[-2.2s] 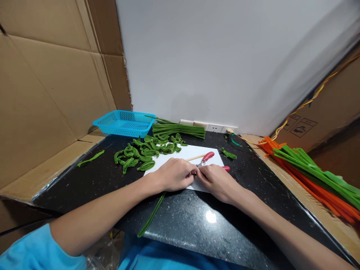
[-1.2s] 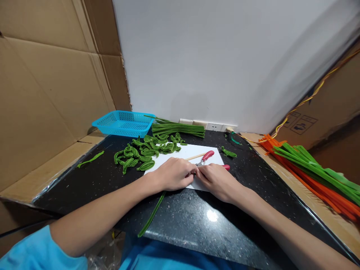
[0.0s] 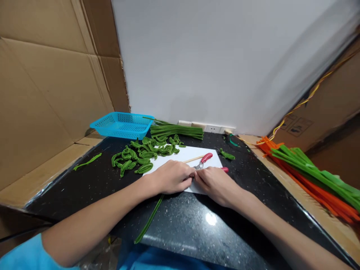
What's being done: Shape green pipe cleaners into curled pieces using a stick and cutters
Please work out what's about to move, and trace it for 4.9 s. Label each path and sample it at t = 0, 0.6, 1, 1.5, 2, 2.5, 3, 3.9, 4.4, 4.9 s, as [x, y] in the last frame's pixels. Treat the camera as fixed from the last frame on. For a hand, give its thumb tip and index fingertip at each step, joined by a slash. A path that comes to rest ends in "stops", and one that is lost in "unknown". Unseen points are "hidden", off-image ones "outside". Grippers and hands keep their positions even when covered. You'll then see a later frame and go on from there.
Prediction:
left hand: [190, 179]/[189, 182] [190, 177]/[189, 180] [194, 172]/[197, 171] [196, 169]/[199, 170] [195, 172]/[200, 171] [192, 173]/[197, 173] [191, 177]/[190, 179] [192, 179]/[187, 183] stops
right hand: [197, 176]/[204, 187] [197, 171]/[202, 183] [196, 163]/[203, 178] [198, 162]/[201, 174] [198, 162]/[202, 175] [198, 165]/[207, 178] [196, 169]/[203, 180] [196, 175]/[201, 183] stops

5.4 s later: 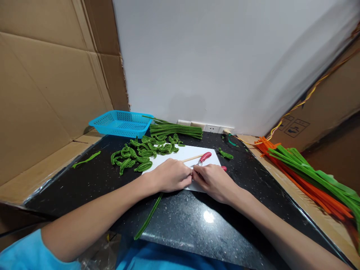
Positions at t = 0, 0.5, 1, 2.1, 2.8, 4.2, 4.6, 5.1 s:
left hand: [189, 177]/[183, 182] [189, 178]/[183, 182] [189, 178]/[182, 182] [190, 172]/[194, 175] [191, 170]/[188, 176] [195, 161]/[190, 171] [190, 166]/[192, 167] [193, 164]/[192, 168]
right hand: [193, 173]/[200, 181] [192, 173]/[199, 181] [192, 174]/[199, 181] [195, 166]/[198, 176] [195, 164]/[197, 172] [192, 169]/[192, 171] [194, 164]/[192, 169] [193, 164]/[192, 165]

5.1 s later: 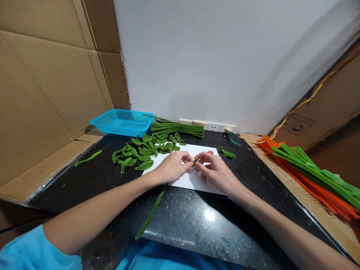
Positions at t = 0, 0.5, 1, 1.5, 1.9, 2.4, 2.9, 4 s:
left hand: [195, 163]/[193, 167] [197, 163]/[195, 166] [197, 165]/[194, 168] [197, 163]/[193, 166] [195, 163]/[194, 165] [196, 160]/[194, 165] [194, 156]/[192, 161] [196, 154]/[194, 160]
right hand: [195, 163]/[194, 164] [194, 164]/[196, 165] [194, 162]/[196, 166] [196, 163]/[195, 164] [196, 159]/[196, 162] [195, 158]/[196, 162] [199, 158]/[198, 157] [202, 160]/[196, 161]

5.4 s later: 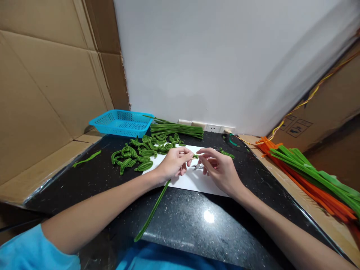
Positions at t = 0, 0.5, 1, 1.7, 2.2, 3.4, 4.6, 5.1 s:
small green pipe cleaner piece: [195, 156] [196, 158] [201, 161] [197, 156] stops
left hand: [196, 153]/[193, 158] [198, 155]/[194, 161] [205, 159]/[197, 165] [200, 154]/[193, 160] [201, 155]/[195, 163] [196, 156]/[191, 162] [196, 157]/[193, 162] [202, 158]/[195, 164]
right hand: [199, 158]/[197, 156] [203, 161]/[197, 162] [204, 162]/[199, 163] [200, 162]/[197, 160] [202, 161]/[198, 161] [198, 160]/[197, 161] [197, 161]/[197, 164] [201, 164]/[199, 166]

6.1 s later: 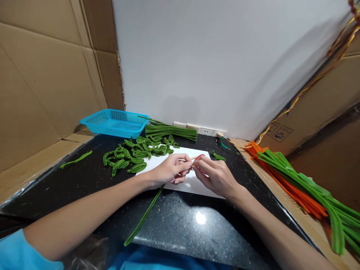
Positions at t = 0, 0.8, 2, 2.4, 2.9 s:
left hand: [198, 162]/[190, 169] [193, 162]/[188, 168] [197, 161]/[189, 167] [191, 165]/[187, 170] [188, 164]/[186, 167]
right hand: [195, 167]/[195, 170] [192, 165]/[192, 171] [191, 163]/[193, 171] [190, 159]/[193, 171] [189, 159]/[194, 170]

